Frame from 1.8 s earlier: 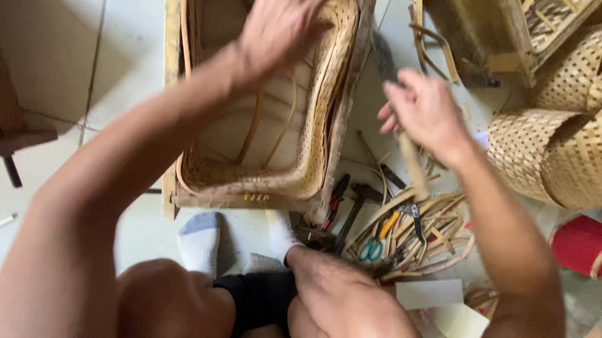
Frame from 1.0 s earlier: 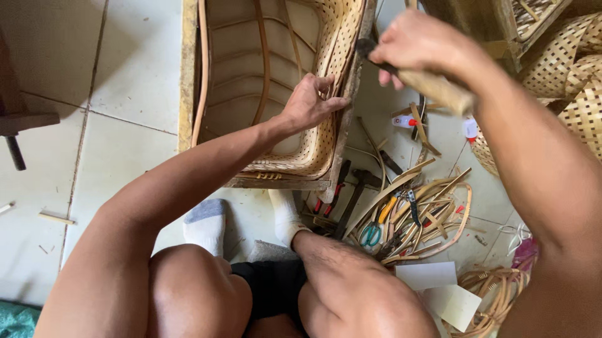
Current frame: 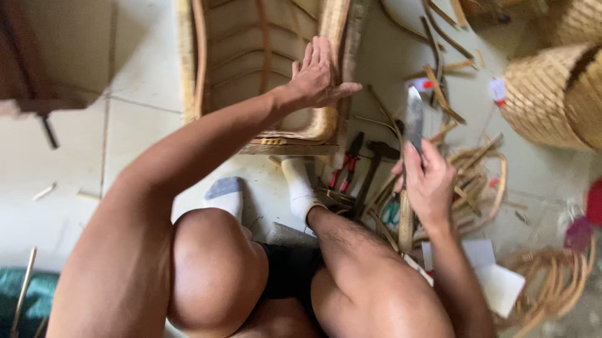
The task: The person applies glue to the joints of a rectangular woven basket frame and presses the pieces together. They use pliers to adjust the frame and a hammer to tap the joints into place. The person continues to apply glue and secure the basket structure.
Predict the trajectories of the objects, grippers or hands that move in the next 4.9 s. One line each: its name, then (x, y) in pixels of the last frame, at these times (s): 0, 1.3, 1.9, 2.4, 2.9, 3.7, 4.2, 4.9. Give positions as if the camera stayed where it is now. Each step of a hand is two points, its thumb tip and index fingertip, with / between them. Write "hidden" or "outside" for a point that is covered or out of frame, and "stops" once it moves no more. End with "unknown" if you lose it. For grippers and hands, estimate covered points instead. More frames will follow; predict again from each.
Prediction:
rectangular woven basket in wooden frame: (268, 66) (266, 64) (279, 58) (269, 50) stops
wooden-handled knife: (411, 164) (377, 186) stops
long rattan strip: hidden hidden hidden (30, 311) (30, 311) (52, 275) (175, 158) (183, 156)
left hand: (355, 91)/(325, 39) (197, 16)/(184, 19) (218, 34)/(187, 22) (136, 268)/(130, 266) outside (53, 194)/(97, 161) (162, 123)/(189, 117) (135, 206)/(144, 218)
right hand: (408, 152)/(401, 148) (335, 19)/(344, 7) (341, 30)/(354, 22) (319, 110)/(337, 83) unknown

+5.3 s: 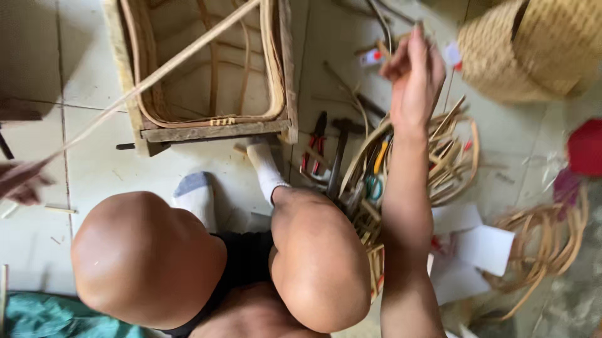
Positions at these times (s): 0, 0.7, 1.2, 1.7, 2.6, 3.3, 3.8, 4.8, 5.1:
long rattan strip: (136, 91) (173, 52) (221, 55) (243, 72) (296, 61) (265, 54) (270, 59) (206, 96) outside
shears with yellow and black handles: (384, 152) (384, 152) (395, 150) (434, 147) (287, 94) (305, 112) (304, 113) (383, 197) hidden
left hand: (101, 148)/(118, 161) (181, 57)/(185, 60) (230, 59)/(232, 64) (243, 75)/(245, 84) (296, 68)/(297, 77) (262, 57)/(276, 54) (265, 63)/(281, 58) (325, 79)/(325, 75) (302, 55)/(308, 30)
right hand: (420, 41)/(408, 51) (372, 187)/(376, 181) (407, 152)/(415, 146) (438, 154)/(448, 150) (272, 97)/(288, 62) (293, 133)/(287, 89) (287, 126)/(285, 87) (367, 176)/(402, 159) (330, 77)/(320, 68)

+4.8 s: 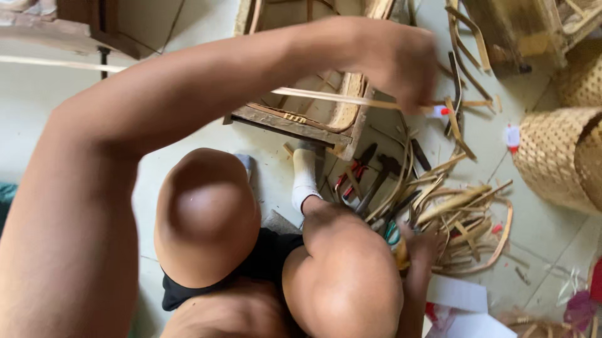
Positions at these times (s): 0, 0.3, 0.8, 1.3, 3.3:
long rattan strip: (292, 92) (92, 85) (199, 56) (226, 81) (363, 134)
shears with yellow and black handles: (404, 239) hidden hidden hidden (401, 220)
left hand: (415, 116)/(413, 111) (404, 87)/(418, 65) (81, 82)/(112, 92) (100, 87)/(109, 83) unknown
right hand: (400, 214)/(441, 211) (418, 115)/(409, 102) (326, 106)/(317, 110) (378, 51)/(368, 48) (466, 66)/(503, 46)

